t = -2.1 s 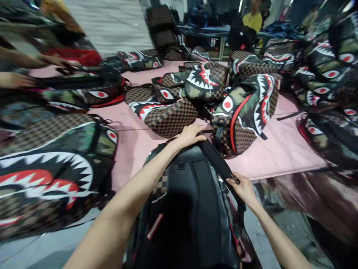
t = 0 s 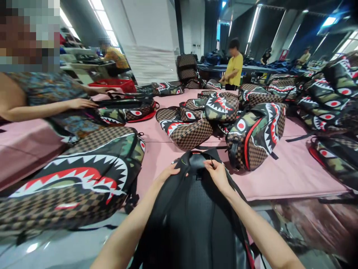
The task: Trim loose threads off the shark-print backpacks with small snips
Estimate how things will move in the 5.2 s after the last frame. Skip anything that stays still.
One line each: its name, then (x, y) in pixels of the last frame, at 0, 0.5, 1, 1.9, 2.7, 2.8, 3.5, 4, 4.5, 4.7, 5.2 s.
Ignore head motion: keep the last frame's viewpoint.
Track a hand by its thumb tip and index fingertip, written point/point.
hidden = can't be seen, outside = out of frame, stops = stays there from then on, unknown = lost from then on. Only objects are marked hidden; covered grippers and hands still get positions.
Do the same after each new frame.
shark-print backpack with black padded back: (196, 220) (188, 214) (191, 218) (199, 215) (192, 214) stops
small thread snips: (212, 163) (187, 166) (192, 167) (245, 152) (192, 165) (198, 158) (206, 156) (198, 164) (195, 169) (195, 169) (203, 164)
left hand: (183, 171)/(187, 165) (182, 173)/(186, 168) (182, 172)/(183, 165) (187, 164)/(187, 161) (184, 167)/(185, 166) (184, 168)/(185, 164) (191, 163)/(194, 163) (184, 160)/(185, 164) (185, 160)/(185, 164) (185, 160)/(185, 165) (178, 171)/(178, 165)
right hand: (206, 163)/(203, 163) (187, 166)/(186, 167) (187, 167)/(191, 166) (243, 152)/(241, 149) (188, 166)/(190, 170) (189, 161)/(192, 165) (197, 159)/(199, 165) (194, 163)/(194, 161) (194, 169)/(195, 168) (194, 169)/(195, 168) (196, 164)/(200, 161)

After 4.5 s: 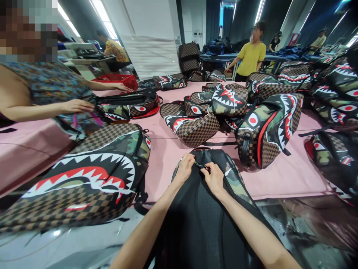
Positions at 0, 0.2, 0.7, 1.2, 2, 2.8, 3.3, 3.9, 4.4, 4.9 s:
shark-print backpack with black padded back: (204, 217) (204, 216) (207, 217) (203, 216) (204, 209) (198, 239) (208, 244) (211, 233) (213, 229) (213, 246)
small thread snips: (205, 169) (205, 168) (213, 164) (199, 145) hidden (204, 168) (213, 188) (227, 217) (227, 215) (228, 238)
left hand: (194, 159)/(194, 164) (194, 159)/(194, 165) (187, 172)/(187, 165) (151, 176)/(149, 174) (159, 183)/(164, 182) (152, 185)/(158, 179) (195, 205)/(204, 199) (216, 169)/(212, 169) (195, 172)/(199, 171) (218, 193)/(215, 187)
right hand: (203, 169)/(205, 168) (203, 168)/(204, 167) (206, 164)/(210, 160) (193, 147)/(187, 144) (186, 141)/(188, 143) (199, 167)/(197, 168) (216, 168)/(220, 172) (230, 203)/(230, 208) (228, 207)/(225, 207) (231, 219)/(230, 222)

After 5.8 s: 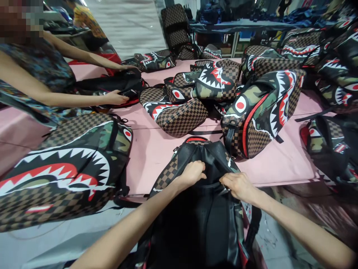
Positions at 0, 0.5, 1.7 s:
shark-print backpack with black padded back: (199, 209) (199, 214) (197, 217)
small thread snips: (224, 191) (217, 189) hidden
left hand: (205, 176)/(203, 171) (204, 174)/(206, 176) (196, 178)/(197, 168)
right hand: (230, 183)/(222, 185) (223, 181)/(219, 183) (206, 172)/(205, 171)

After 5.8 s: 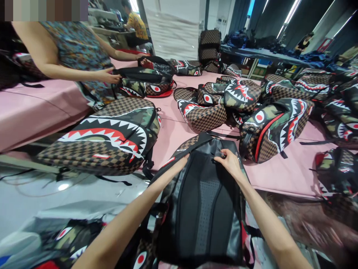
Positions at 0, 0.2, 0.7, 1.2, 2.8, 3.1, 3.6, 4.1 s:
shark-print backpack with black padded back: (204, 200) (207, 202) (209, 194) (213, 190) (223, 197) (225, 198) (220, 194) (216, 190)
small thread snips: (222, 155) (230, 164) (265, 221) (264, 248) (286, 243) (286, 241) (279, 236) (271, 224)
left hand: (192, 153)/(192, 147) (192, 174)/(195, 166) (156, 240)/(163, 231) (177, 211)/(175, 218) (202, 225)/(202, 221) (214, 251)/(209, 249) (208, 225)/(206, 224) (186, 231)/(177, 240)
right hand: (216, 157)/(220, 152) (227, 164)/(227, 158) (255, 215)/(252, 211) (255, 243)/(251, 238) (276, 235)/(273, 239) (276, 233)/(274, 238) (270, 230)/(268, 233) (265, 207)/(268, 216)

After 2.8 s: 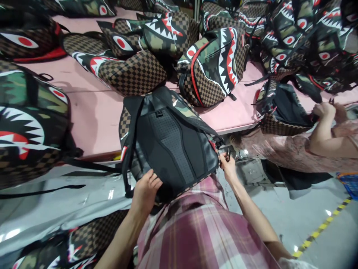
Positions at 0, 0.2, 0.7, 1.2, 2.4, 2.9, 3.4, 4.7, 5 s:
shark-print backpack with black padded back: (171, 146) (172, 146) (168, 145) (165, 144) (164, 139) (163, 141) (170, 147) (184, 149) (183, 147)
small thread snips: (228, 156) (228, 155) (224, 154) (217, 149) (214, 154) (230, 159) (225, 173) (221, 169) (223, 168)
left hand: (155, 175)/(155, 173) (168, 186)/(165, 187) (158, 172)/(159, 173) (142, 187)/(138, 197) (147, 171)/(140, 172) (185, 172)/(185, 172) (210, 173)/(210, 172) (212, 165)/(211, 169) (212, 167)/(209, 170)
right hand: (221, 154)/(221, 158) (221, 154)/(222, 158) (217, 153)/(217, 156) (211, 139)/(215, 145) (210, 143)/(213, 147) (225, 154)/(220, 156) (223, 175)/(223, 171) (225, 169)/(221, 169) (227, 172)/(224, 170)

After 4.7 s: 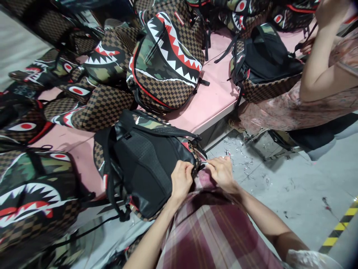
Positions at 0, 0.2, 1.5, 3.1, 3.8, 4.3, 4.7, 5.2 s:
shark-print backpack with black padded back: (150, 163) (148, 161) (150, 159) (147, 158) (147, 159) (150, 153) (147, 152) (146, 151)
small thread snips: (204, 164) (206, 162) (201, 166) (203, 149) (201, 197) (201, 190) (194, 188) (197, 185)
left hand: (189, 164)/(192, 169) (189, 167)/(190, 170) (191, 163)/(192, 168) (130, 211)/(138, 205) (179, 185)/(177, 191) (191, 178)/(190, 183) stops
right hand: (207, 162)/(206, 164) (211, 165)/(209, 163) (204, 167)/(203, 165) (197, 149)/(201, 150) (195, 202)/(197, 189) (200, 193)/(207, 193) (197, 192)/(203, 192) (196, 189)/(202, 190)

